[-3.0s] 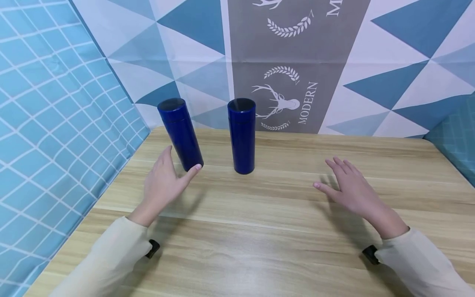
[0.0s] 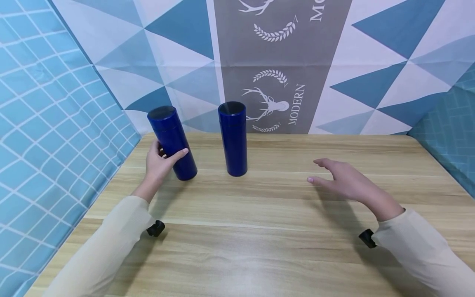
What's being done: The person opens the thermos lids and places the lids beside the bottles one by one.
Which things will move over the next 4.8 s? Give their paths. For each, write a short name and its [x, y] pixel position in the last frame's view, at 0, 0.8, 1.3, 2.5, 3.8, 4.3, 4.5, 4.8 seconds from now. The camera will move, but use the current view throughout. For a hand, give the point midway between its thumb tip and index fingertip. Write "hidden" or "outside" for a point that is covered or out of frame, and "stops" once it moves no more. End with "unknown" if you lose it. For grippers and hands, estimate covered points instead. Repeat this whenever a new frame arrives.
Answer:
dark blue thermos bottle: [174, 148] [183, 158] [194, 168] [236, 175] [263, 176] [266, 174] stops
blue thermos lid with black top: [163, 116] [173, 126] [186, 131] [236, 137] [266, 142] stops
left hand: [171, 142] [178, 150] [190, 159] [234, 167] [262, 171] [265, 169] stops

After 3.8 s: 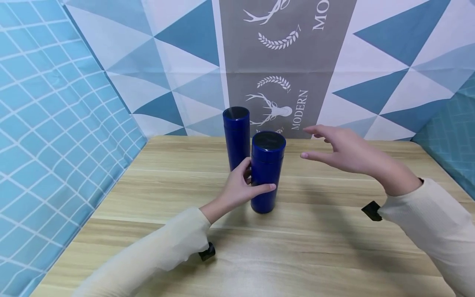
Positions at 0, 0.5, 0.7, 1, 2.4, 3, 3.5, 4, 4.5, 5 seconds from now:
blue thermos lid with black top: [269, 145] [271, 145] [272, 145] [272, 145] [276, 147] stops
left hand: [265, 174] [268, 172] [268, 171] [268, 170] [276, 173] [276, 175] stops
right hand: [299, 143] [292, 143] [288, 145] [280, 150] [264, 148] [265, 149] [264, 150] [264, 151] [265, 157] [268, 146]

